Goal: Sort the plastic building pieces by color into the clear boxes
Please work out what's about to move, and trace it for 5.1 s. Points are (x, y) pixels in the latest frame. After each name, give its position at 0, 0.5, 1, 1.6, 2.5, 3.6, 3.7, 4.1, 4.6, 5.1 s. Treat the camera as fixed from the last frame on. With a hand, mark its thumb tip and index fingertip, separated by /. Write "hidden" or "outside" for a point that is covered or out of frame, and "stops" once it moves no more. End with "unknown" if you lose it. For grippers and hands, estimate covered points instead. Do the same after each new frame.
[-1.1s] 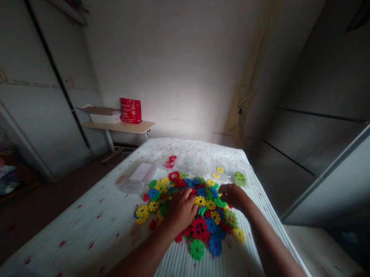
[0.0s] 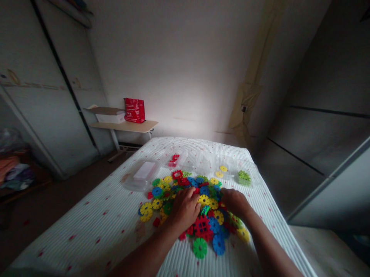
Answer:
green round snowflake pieces: hidden (237, 182) (228, 188) (224, 191) (221, 189) (224, 190) (224, 189) (223, 189) (226, 189) (223, 200)
right hand: (224, 196)/(222, 196) (238, 183)/(234, 179) (231, 188)/(225, 183) (226, 196)/(222, 192) (222, 195)/(217, 189) (231, 190)/(225, 189) (233, 192)/(226, 190) (224, 191)/(224, 186) (228, 189)/(227, 188) (226, 205)/(220, 201)

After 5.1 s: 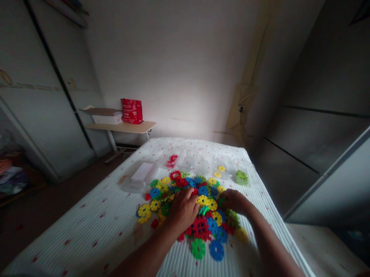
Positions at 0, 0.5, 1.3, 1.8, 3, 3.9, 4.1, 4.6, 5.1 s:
green round snowflake pieces: (221, 199) (224, 201) (219, 184) (203, 165) stops
left hand: (197, 204)/(199, 199) (196, 204)/(199, 199) (196, 204)/(199, 201) (196, 203)/(199, 200) (191, 183)/(198, 187) (173, 160)/(179, 162) (167, 160)/(174, 163) (160, 172)/(165, 172) (166, 174)/(170, 175)
right hand: (224, 204)/(219, 201) (225, 206)/(223, 202) (222, 186)/(223, 185) (209, 160)/(210, 158) (224, 223)/(220, 207) unknown

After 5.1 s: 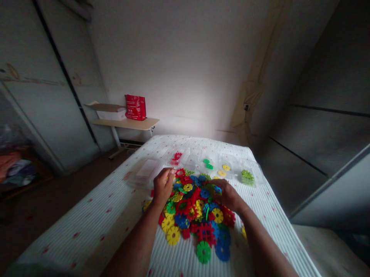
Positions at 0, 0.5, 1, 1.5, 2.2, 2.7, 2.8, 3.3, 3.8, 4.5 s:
light green gear piece: (210, 189) (225, 183) (226, 197) (226, 195) (248, 177) stops
red building piece: hidden hidden hidden hidden hidden hidden hidden (181, 173) (185, 181) (187, 184)
left hand: (172, 172)/(176, 173) (172, 173)/(176, 174) (173, 173)/(177, 175) (173, 173)/(176, 175) (174, 173)/(177, 176) (166, 169)/(171, 172) (164, 168)/(171, 172) (180, 179)/(183, 175) (182, 187)/(186, 183) (184, 190)/(190, 182)
right hand: (215, 195)/(208, 185) (229, 188)/(225, 176) (230, 207)/(220, 190) (229, 202)/(221, 187) (253, 169)/(252, 165) (231, 181)/(227, 181) (230, 182)/(226, 182) (229, 184)/(225, 185) stops

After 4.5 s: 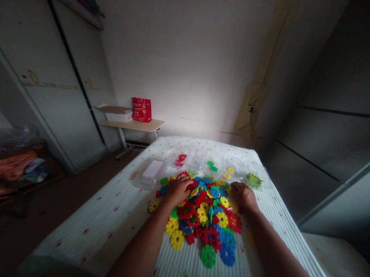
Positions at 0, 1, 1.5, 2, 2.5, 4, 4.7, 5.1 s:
red building piece: (192, 185) (191, 186) (191, 186) (182, 177) (185, 180) (180, 163) (180, 159) (180, 159)
left hand: (188, 191)/(194, 183) (188, 189)/(192, 185) (187, 189)/(193, 185) (180, 178)/(182, 176) (178, 181)/(182, 178) (182, 167)/(180, 162) (176, 169)/(178, 168) (167, 232)/(172, 202)

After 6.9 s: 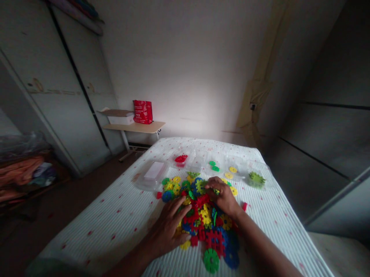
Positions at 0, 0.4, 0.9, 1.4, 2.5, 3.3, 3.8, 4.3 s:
light green gear pieces: (200, 186) (196, 191) (193, 192) (198, 187) (225, 169) (255, 175) stops
left hand: (188, 236)/(191, 207) (188, 235)/(190, 207) (187, 235)/(190, 207) (188, 235)/(190, 207) (187, 233)/(190, 207) (187, 234)/(190, 207) (188, 235)/(190, 204) (188, 179)/(195, 178)
right hand: (209, 191)/(204, 190) (211, 191)/(208, 191) (204, 191)/(201, 184) (205, 188)/(203, 178) (225, 173)/(227, 165) (264, 162)/(265, 160) (238, 194)/(236, 197) (237, 196)/(235, 199)

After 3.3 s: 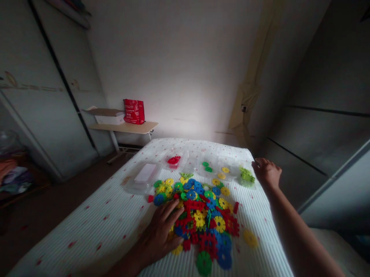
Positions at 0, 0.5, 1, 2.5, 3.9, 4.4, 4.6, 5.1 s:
light green gear piece: (187, 176) (187, 176) (187, 176) (187, 190) (188, 191) (191, 194) (208, 181) (251, 165)
light green building piece: hidden hidden hidden (209, 187) (243, 173) (247, 175) stops
left hand: (179, 239)/(183, 210) (181, 239)/(183, 207) (181, 182)/(188, 180) (184, 191)/(189, 184) (183, 190)/(188, 180) (184, 193)/(188, 180) (183, 191)/(186, 179) (181, 190)/(186, 181)
right hand: (254, 162)/(255, 161) (231, 195)/(229, 197) (230, 197)/(227, 200) (211, 187)/(210, 187) (247, 172)/(243, 170) (194, 194)/(194, 193) (215, 181)/(215, 179) (256, 167)/(256, 170)

